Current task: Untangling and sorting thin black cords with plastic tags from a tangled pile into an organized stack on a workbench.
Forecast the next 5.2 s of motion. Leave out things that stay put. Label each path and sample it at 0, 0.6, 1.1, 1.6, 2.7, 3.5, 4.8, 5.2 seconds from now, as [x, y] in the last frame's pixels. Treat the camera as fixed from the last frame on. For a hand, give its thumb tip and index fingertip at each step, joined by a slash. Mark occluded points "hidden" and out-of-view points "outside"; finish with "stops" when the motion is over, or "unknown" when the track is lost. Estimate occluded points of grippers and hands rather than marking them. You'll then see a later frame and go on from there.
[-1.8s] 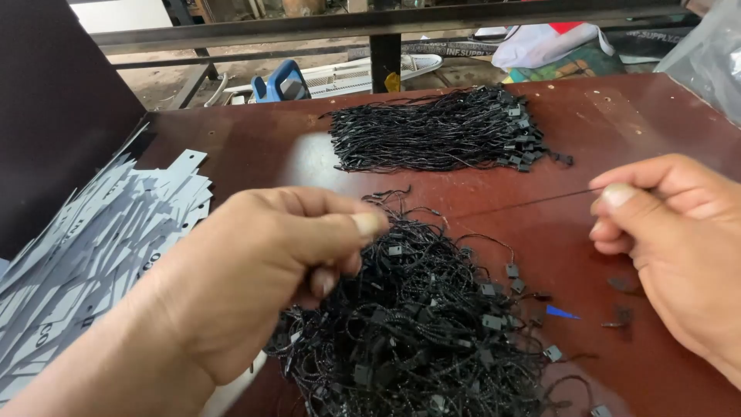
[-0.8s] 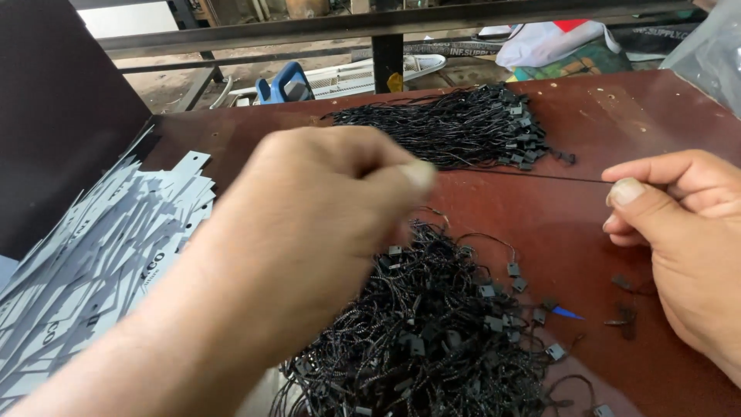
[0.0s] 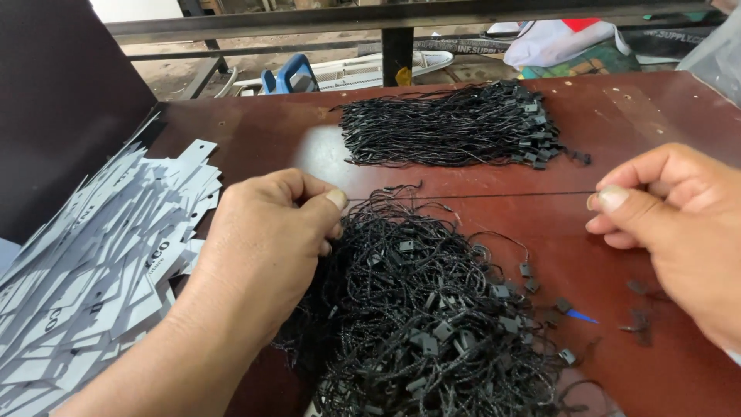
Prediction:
black cord with plastic tag: [472, 196] [446, 93] [446, 97] hidden hidden hidden hidden hidden
black cord with plastic tag: hidden hidden hidden hidden [537, 256] [553, 210] [461, 163] [462, 209]
left hand: [336, 199]/[341, 226] [341, 109]/[352, 116] [349, 111]/[358, 115] [332, 103]/[344, 107] [442, 189]/[453, 202] [451, 258]/[451, 276] [327, 147]/[351, 157] [343, 201]/[351, 229]
right hand: [606, 193]/[606, 191] [547, 75]/[547, 78] [530, 86]/[532, 87] [571, 75]/[559, 71] [563, 244]/[559, 249] [669, 144]/[659, 144] [587, 177]/[567, 175] [587, 208]/[567, 202]

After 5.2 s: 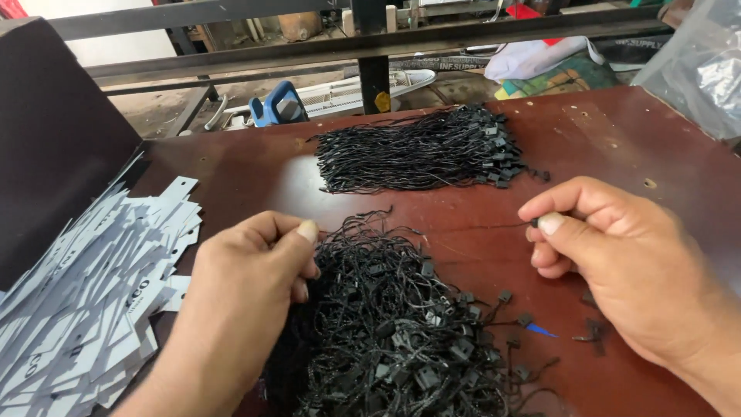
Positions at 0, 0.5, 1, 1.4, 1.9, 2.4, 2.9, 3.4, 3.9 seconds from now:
black cord with plastic tag: [426, 231] [429, 235] [422, 229] [419, 230] [424, 138] [416, 118] [414, 122] hidden hidden
left hand: [311, 230]/[319, 256] [316, 235]/[335, 250] [308, 227]/[317, 262] [298, 224]/[304, 247] [317, 146]/[317, 175] [323, 137]/[338, 141] [319, 146]/[341, 144] [302, 138]/[317, 140] [383, 248]/[379, 260]
right hand: [545, 223]/[526, 218] [545, 227]/[525, 219] [538, 226]/[539, 218] [548, 233]/[548, 232] [533, 124]/[529, 128] [496, 103]/[500, 104] [487, 108]/[489, 110] [512, 117]/[500, 107] [466, 317]/[447, 291]

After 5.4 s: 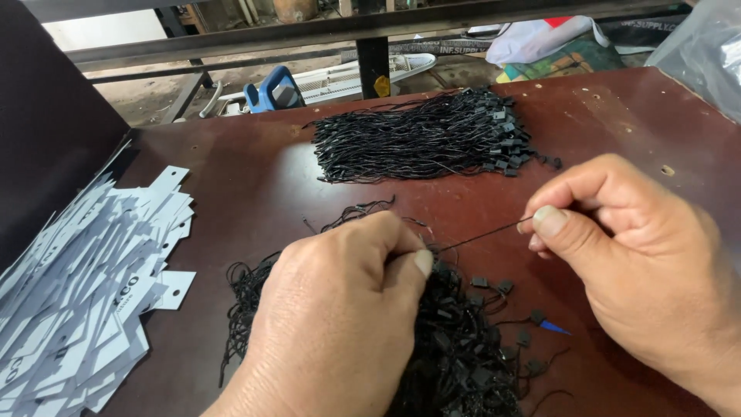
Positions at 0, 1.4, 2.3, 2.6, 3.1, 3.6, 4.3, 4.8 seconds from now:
black cord with plastic tag: [477, 236] [499, 233] [441, 198] [427, 185] [428, 103] [418, 108] hidden hidden
left hand: [419, 258]/[416, 277] [432, 306]/[395, 328] [298, 224]/[314, 239] [310, 184]/[302, 210] [333, 111]/[323, 131] [328, 118]/[326, 128] [318, 115]/[322, 127] [419, 243]/[414, 256]
right hand: [535, 210]/[535, 214] [580, 181]/[579, 179] [570, 181]/[574, 179] [546, 182]/[554, 172] [525, 84]/[527, 95] [503, 87]/[505, 96] [515, 78]/[510, 80] [496, 294]/[487, 297]

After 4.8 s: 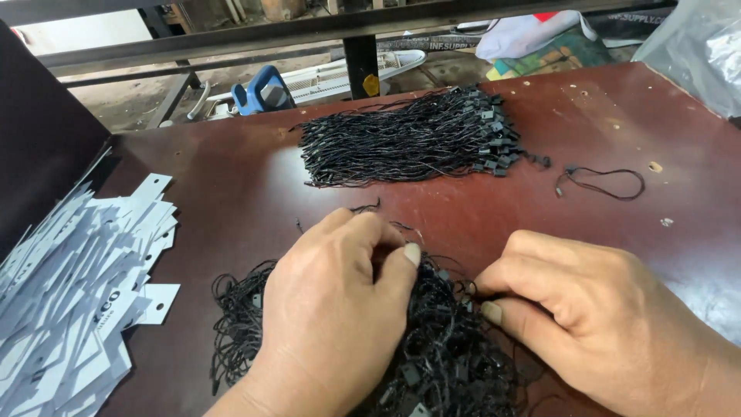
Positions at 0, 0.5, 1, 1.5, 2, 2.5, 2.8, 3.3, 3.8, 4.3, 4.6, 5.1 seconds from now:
black cord with plastic tag: hidden hidden hidden hidden [496, 313] [491, 306] [512, 306] [515, 302] [501, 289] [533, 252] [504, 216] [477, 221]
left hand: [409, 249]/[404, 263] [403, 249]/[399, 267] [406, 250]/[399, 266] [403, 248]/[402, 266] [403, 249]/[402, 268] [405, 249]/[400, 267] [405, 248]/[398, 270] [403, 246]/[399, 267] [503, 244]/[444, 147] [558, 329]/[533, 197] [468, 235]/[467, 276] [398, 236]/[411, 264]
right hand: [489, 300]/[480, 302] [491, 290]/[511, 308] [490, 326]/[508, 332] [495, 336]/[480, 313] [504, 300]/[517, 317] [499, 311]/[517, 321] [532, 296]/[538, 308] [521, 293]/[528, 271] [491, 264]/[512, 262] [494, 231]/[520, 212] [528, 165]/[547, 144] [539, 193]/[524, 183]

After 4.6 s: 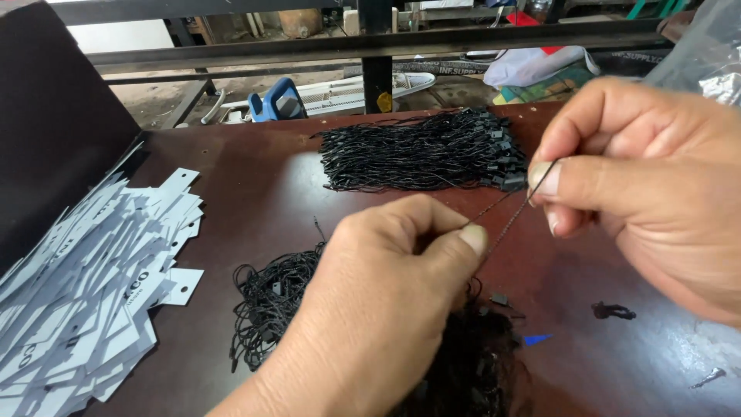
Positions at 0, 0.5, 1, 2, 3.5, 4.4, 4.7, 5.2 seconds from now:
black cord with plastic tag: [509, 220] [485, 225] [492, 236] [474, 197] [475, 157] [421, 124] [413, 123] hidden
left hand: [478, 235]/[476, 269] [417, 231]/[428, 254] [484, 192]/[495, 211] [453, 180]/[422, 222] [360, 166]/[378, 176] [325, 140]/[334, 145] [318, 139]/[327, 139] [315, 144]/[331, 144]
right hand: [532, 178]/[549, 161] [540, 205]/[527, 196] [528, 215]/[511, 195] [450, 201]/[479, 260] [579, 138]/[557, 127] [513, 105]/[516, 118] [492, 110]/[501, 113] [499, 113]/[498, 115]

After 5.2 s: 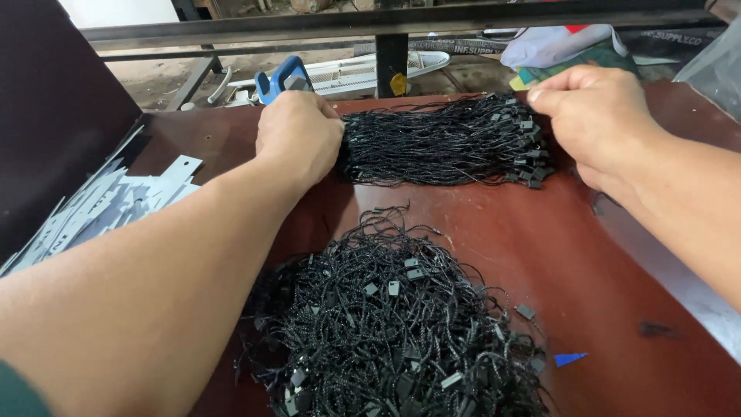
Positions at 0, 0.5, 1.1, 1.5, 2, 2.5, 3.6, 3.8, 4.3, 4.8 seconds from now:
black cord with plastic tag: hidden hidden hidden [508, 297] [507, 291] [516, 229] [460, 215] [478, 206] [494, 247] [432, 216]
left hand: [326, 129]/[342, 129] [398, 208]/[405, 206] [420, 264]/[416, 263] [419, 267]/[415, 263] [421, 267]/[416, 264] [529, 265]/[509, 180] [396, 214]/[410, 173] [408, 219]/[434, 164] [458, 263]/[461, 282] [310, 212]/[303, 226]
right hand: [530, 97]/[529, 99] [534, 281]/[514, 265] [526, 311]/[525, 322] [544, 296]/[519, 282] [550, 290]/[542, 283] [534, 206]/[517, 187] [534, 231]/[515, 224] [543, 223]/[535, 219] [550, 226]/[534, 217] [556, 223]/[546, 218]

